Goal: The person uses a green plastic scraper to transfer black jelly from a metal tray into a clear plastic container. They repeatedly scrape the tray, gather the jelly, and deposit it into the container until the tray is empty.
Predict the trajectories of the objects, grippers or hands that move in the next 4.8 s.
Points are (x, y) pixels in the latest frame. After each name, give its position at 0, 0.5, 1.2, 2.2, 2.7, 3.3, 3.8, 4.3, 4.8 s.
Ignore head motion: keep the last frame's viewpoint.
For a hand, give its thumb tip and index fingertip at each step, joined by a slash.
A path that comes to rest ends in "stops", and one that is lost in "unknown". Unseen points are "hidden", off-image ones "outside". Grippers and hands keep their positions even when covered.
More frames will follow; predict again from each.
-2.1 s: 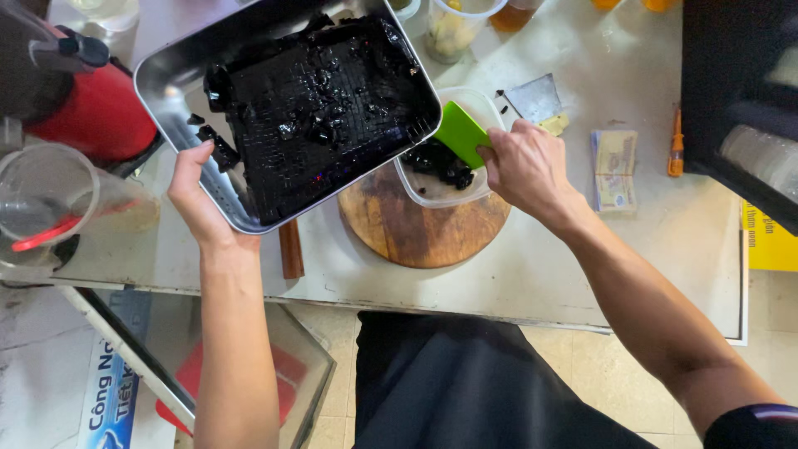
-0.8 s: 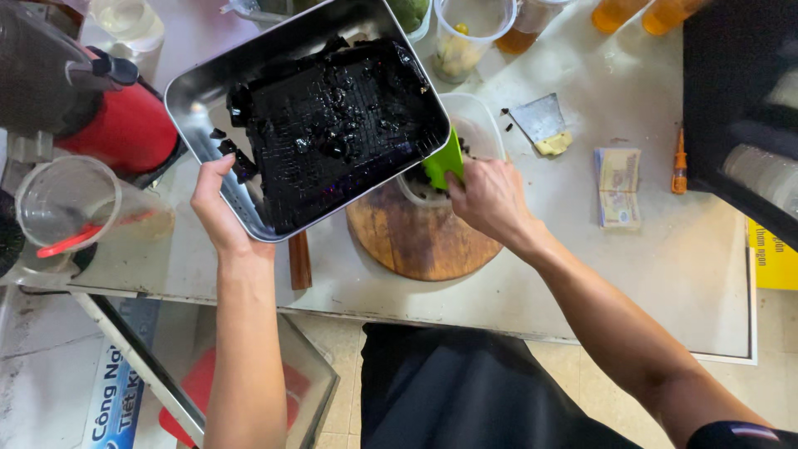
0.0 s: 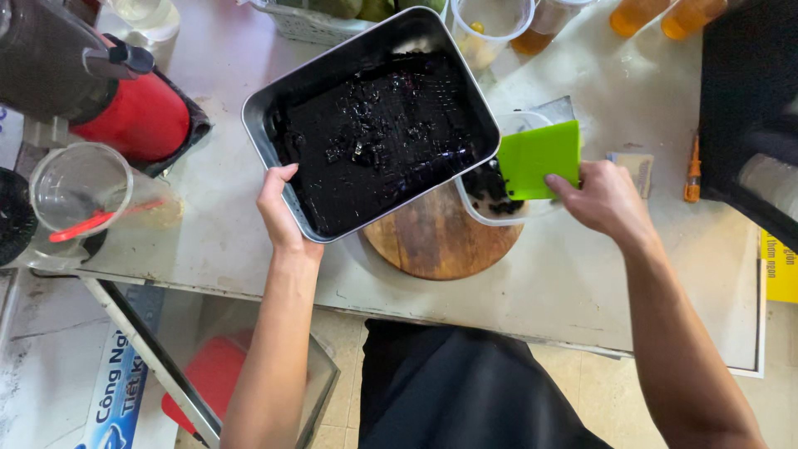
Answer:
rectangular metal tray: (372, 123) (417, 155) (436, 169) (447, 169) (430, 180) (443, 175) (444, 174) (420, 166) (431, 166)
green plastic scraper: (539, 161) (618, 189) (479, 169) (503, 182) (597, 151) (513, 144) (521, 155) (461, 201) (439, 213)
clear square plastic container: (511, 170) (585, 182) (615, 215) stops
black jelly slab: (377, 135) (416, 165) (425, 178) (446, 186) (446, 186) (446, 184) (453, 183) (436, 156) (436, 156)
left hand: (290, 164)/(306, 145) (340, 170)/(352, 168) (367, 136)/(356, 130) (419, 194)/(417, 188) (448, 217)/(444, 193) (378, 165)/(345, 133) (375, 160)/(341, 135) (341, 160)/(316, 132) (343, 164)/(316, 129)
right hand: (549, 180)/(569, 188) (625, 206)/(634, 203) (493, 156)/(495, 149) (514, 174)/(525, 168) (645, 123)/(635, 137) (544, 128)/(520, 124) (547, 132)/(522, 128) (477, 200)/(480, 189) (446, 213)/(456, 207)

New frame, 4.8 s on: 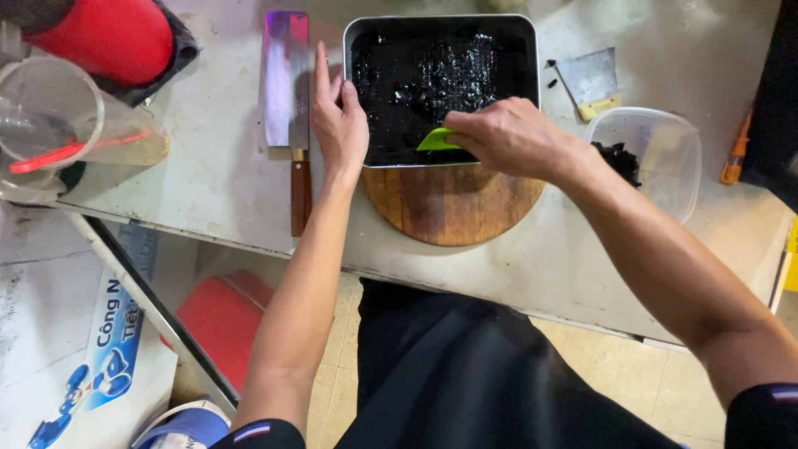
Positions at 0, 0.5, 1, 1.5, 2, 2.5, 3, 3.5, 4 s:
rectangular metal tray: (441, 91) (445, 92) (456, 86) (461, 64) (461, 58) (462, 59) (463, 60) (454, 64) (456, 82)
green plastic scraper: (443, 140) (415, 145) (398, 141) (409, 65) (376, 71) (387, 48) (385, 43) outside (417, 5)
left hand: (345, 84)/(316, 41) (349, 85)/(320, 48) (357, 78)/(329, 45) (361, 81)/(330, 58) (362, 83)/(331, 68) (362, 79)/(332, 63) (363, 82)/(333, 64) (370, 70)/(320, 28) (369, 71)/(324, 20)
right hand: (450, 139)/(461, 134) (428, 142)/(440, 134) (402, 138)/(417, 132) (413, 26)/(433, 36) (384, 45)/(401, 48) (388, 20)/(405, 35) (382, 19)/(400, 29) outside (424, 12)/(436, 3)

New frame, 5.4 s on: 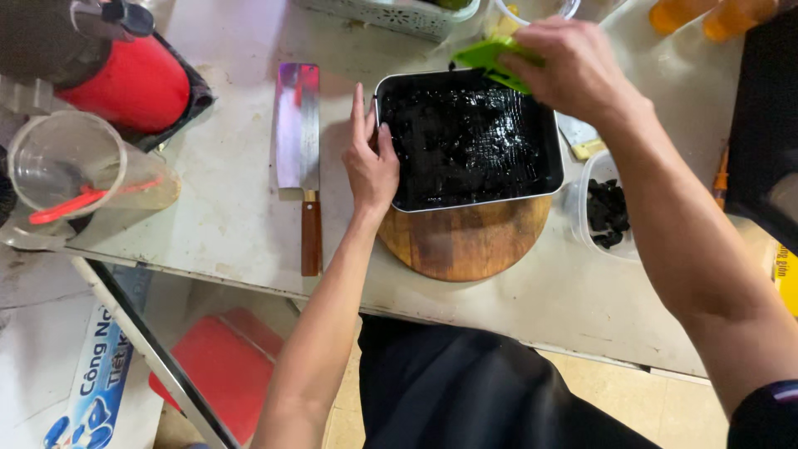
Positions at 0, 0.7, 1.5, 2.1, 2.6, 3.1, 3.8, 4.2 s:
rectangular metal tray: (468, 138) (474, 120) (474, 123) (475, 123) (476, 121) (480, 130) (471, 121) (468, 109)
green plastic scraper: (496, 60) (537, 88) (553, 106) (549, 84) (542, 83) (494, 47) (486, 81) (523, 92)
left hand: (383, 125)/(352, 82) (386, 124)/(354, 88) (387, 121)/(347, 88) (388, 121)/(348, 86) (388, 122)/(347, 90) (395, 122)/(354, 89) (382, 118)/(341, 83) (428, 129)/(426, 79)
right hand: (503, 62)/(515, 58) (545, 69)/(557, 77) (560, 79)/(574, 85) (548, 58)/(561, 64) (538, 64)/(550, 66) (501, 51)/(509, 41) (493, 75)/(499, 69) (537, 57)/(529, 61)

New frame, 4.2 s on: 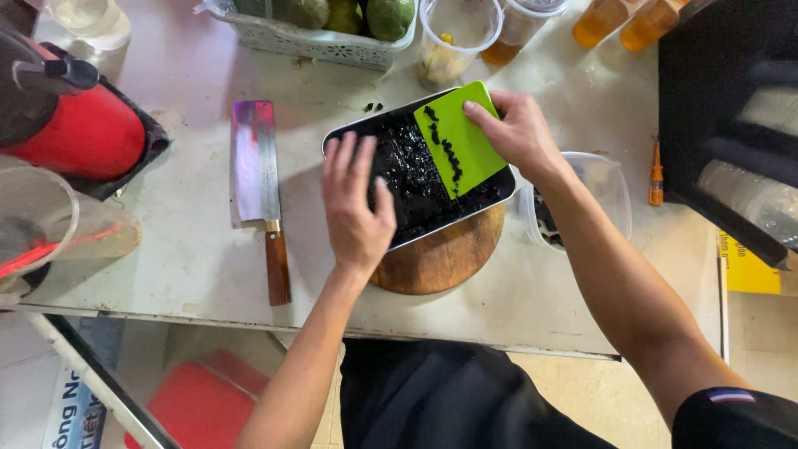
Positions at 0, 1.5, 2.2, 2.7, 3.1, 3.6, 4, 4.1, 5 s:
rectangular metal tray: (419, 168) (419, 168) (419, 168) (417, 180) (416, 203) stops
green plastic scraper: (463, 137) (418, 140) (454, 103) (420, 94) (434, 105) (445, 96) (458, 104) (460, 105) (455, 122)
black jelly slab: (411, 175) (411, 175) (411, 175) (416, 176) (415, 204) stops
left hand: (378, 182)/(366, 140) (362, 137)/(408, 127) (371, 113)/(361, 121) (403, 153)/(408, 145) (378, 124)/(380, 114) (392, 126)/(402, 119) (378, 126)/(384, 126) (376, 126)/(382, 122) (333, 126)/(324, 117)
right hand: (468, 106)/(464, 109) (431, 161)/(426, 145) (472, 84)/(464, 89) (448, 112)/(430, 101) (465, 124)/(445, 106) (461, 106)/(461, 88) (473, 111)/(472, 96) (475, 112)/(475, 97) (471, 131)/(470, 114)

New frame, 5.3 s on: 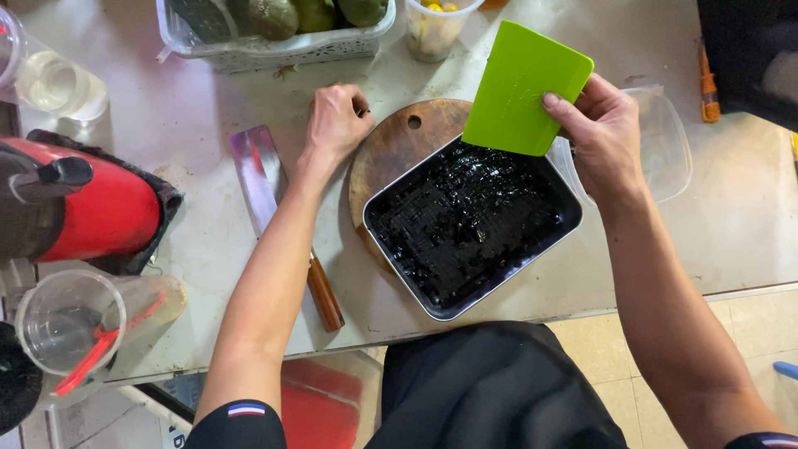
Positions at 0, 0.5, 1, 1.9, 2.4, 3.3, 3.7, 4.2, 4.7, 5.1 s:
green plastic scraper: (525, 89) (524, 102) (511, 129) (604, 102) (606, 108) (605, 114) (596, 111) (593, 106) (581, 95) (591, 91)
left hand: (367, 113)/(364, 107) (370, 118)/(368, 106) (377, 106)/(373, 95) (469, 191)/(478, 171) (493, 97)/(479, 74) (489, 89)/(492, 82) (482, 110)/(482, 107) (455, 118)/(460, 111) (459, 179)/(468, 158) (383, 231)/(366, 250)
right hand: (548, 98)/(545, 73) (543, 110)/(538, 89) (535, 133)/(528, 113) (634, 107)/(632, 82) (632, 114)/(629, 90) (631, 120)/(626, 98) (621, 117)/(614, 98) (619, 111)/(613, 91) (608, 102)/(602, 85) (627, 84)/(617, 75)

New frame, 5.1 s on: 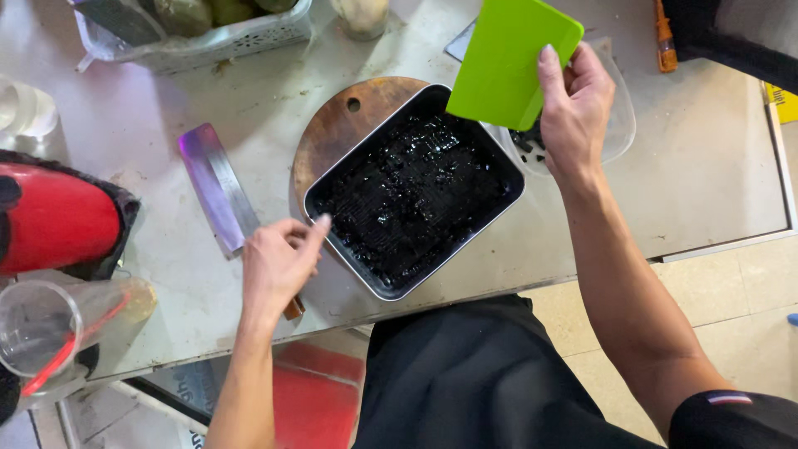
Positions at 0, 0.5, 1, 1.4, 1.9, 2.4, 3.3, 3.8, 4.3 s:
rectangular metal tray: (414, 192) (404, 171) (382, 173) (411, 131) (444, 136) (440, 131) (427, 126) (432, 133) (420, 129)
green plastic scraper: (514, 60) (598, 23) (630, 27) (652, 51) (569, 97) (545, 130) (570, 121) (534, 106) (568, 88)
black jelly slab: (411, 195) (403, 172) (381, 175) (412, 133) (448, 148) (460, 143) stops
left hand: (329, 221)/(317, 241) (340, 212)/(322, 195) (286, 191)/(312, 169) (290, 133)/(319, 116) (335, 113)/(352, 100) (338, 105)/(349, 88) (314, 100)/(336, 80) (314, 105)/(340, 86) (311, 101)/(342, 88)
right hand: (546, 48)/(538, 40) (655, 0)/outside (675, 29)/(674, 1) (674, 62)/(681, 40) (597, 103)/(597, 86) (570, 128)/(570, 108) (606, 112)/(605, 100) (566, 104)/(568, 80) (606, 89)/(601, 75)

